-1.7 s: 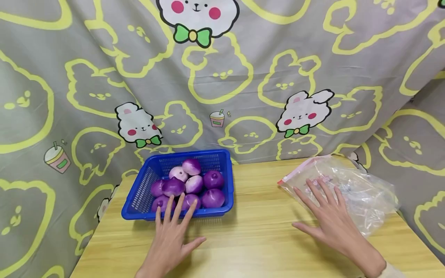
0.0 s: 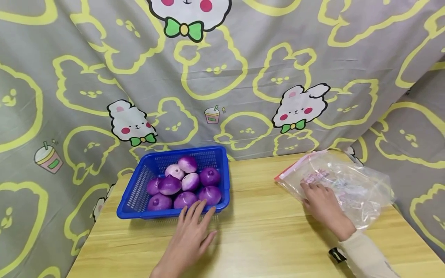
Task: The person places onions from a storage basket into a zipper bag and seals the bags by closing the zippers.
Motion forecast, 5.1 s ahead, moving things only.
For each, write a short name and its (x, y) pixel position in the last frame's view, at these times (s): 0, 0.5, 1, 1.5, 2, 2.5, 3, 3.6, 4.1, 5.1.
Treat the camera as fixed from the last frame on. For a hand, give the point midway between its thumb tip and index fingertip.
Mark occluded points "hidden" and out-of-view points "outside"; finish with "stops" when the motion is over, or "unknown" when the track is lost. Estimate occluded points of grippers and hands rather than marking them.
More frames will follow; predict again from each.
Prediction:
clear zipper bag with pale pink zipper: (337, 188) (334, 188) (331, 188) (324, 192) (314, 197) (305, 203) (303, 203) (301, 205) (291, 203) (274, 193)
left hand: (216, 221) (241, 226) (258, 239) (263, 229) (262, 211) (258, 202) (257, 207) (262, 219) (262, 221) (252, 210)
right hand: (305, 192) (307, 192) (308, 188) (299, 196) (291, 204) (284, 218) (285, 225) (269, 218) (263, 212) (272, 211)

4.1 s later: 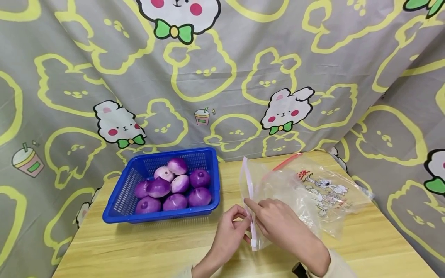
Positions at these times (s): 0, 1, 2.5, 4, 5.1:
clear zipper bag with pale pink zipper: (280, 201) (262, 191) (282, 202) (271, 217) (274, 215)
left hand: (252, 220) (242, 209) (243, 205) (244, 215) (201, 186)
right hand: (252, 211) (261, 209) (289, 189) (264, 197) (265, 195)

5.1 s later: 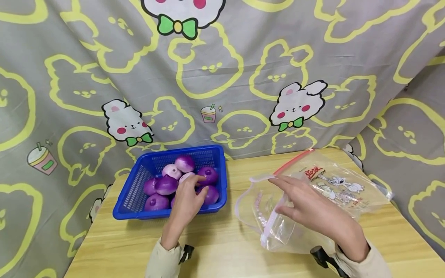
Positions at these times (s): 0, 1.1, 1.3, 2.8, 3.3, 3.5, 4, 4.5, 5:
purple onion: (211, 195) (210, 195) (211, 195) (202, 180) (201, 174) (202, 174) (204, 172) (210, 173) (224, 180)
left hand: (207, 185) (206, 190) (207, 189) (201, 178) (198, 174) (198, 173) (200, 172) (207, 174) (221, 181)

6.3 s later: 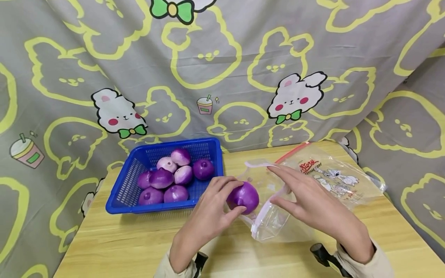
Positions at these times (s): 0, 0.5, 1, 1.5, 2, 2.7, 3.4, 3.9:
clear zipper bag with pale pink zipper: (275, 205) (275, 203) (275, 202) (274, 201) (274, 202) (278, 201) (283, 201) (284, 201)
purple onion: (244, 198) (254, 195) (285, 212) stops
left hand: (245, 197) (244, 197) (242, 197) (232, 191) (220, 185) (212, 184) (209, 175) (209, 172)
right hand: (271, 184) (273, 184) (274, 183) (273, 184) (275, 184) (279, 183) (284, 182) (285, 181)

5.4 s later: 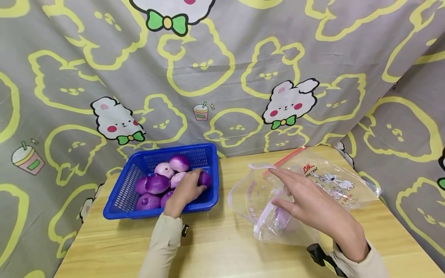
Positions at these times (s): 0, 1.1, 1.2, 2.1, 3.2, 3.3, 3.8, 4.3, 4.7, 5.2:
clear zipper bag with pale pink zipper: (273, 205) (272, 204) (272, 204) (270, 205) (269, 206) (269, 206) (268, 207) (268, 209) (268, 209) (249, 190)
purple onion: (202, 179) (199, 183) (198, 183) (200, 180) (210, 184) (213, 185) (226, 193) (234, 200) (243, 204) (243, 202)
left hand: (204, 180) (200, 182) (199, 182) (200, 179) (213, 186) (215, 187) (228, 196) (236, 203) (246, 206) (246, 204)
right hand: (271, 184) (271, 184) (271, 184) (268, 185) (266, 186) (266, 186) (266, 187) (264, 189) (260, 190) (249, 183)

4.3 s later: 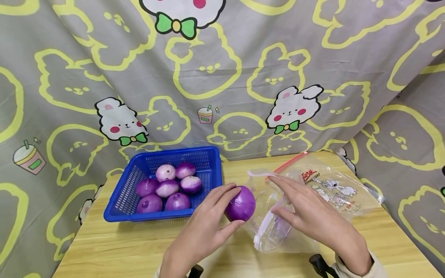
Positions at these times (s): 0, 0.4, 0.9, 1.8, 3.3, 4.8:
clear zipper bag with pale pink zipper: (275, 214) (274, 214) (256, 194) (253, 195) (248, 187) (249, 184)
purple onion: (241, 204) (250, 208) (249, 207) (249, 201) (246, 188) (246, 188)
left hand: (243, 207) (253, 211) (251, 208) (265, 221) (244, 222) (181, 193)
right hand: (271, 193) (266, 194) (256, 187) (251, 186) (260, 176) (264, 176)

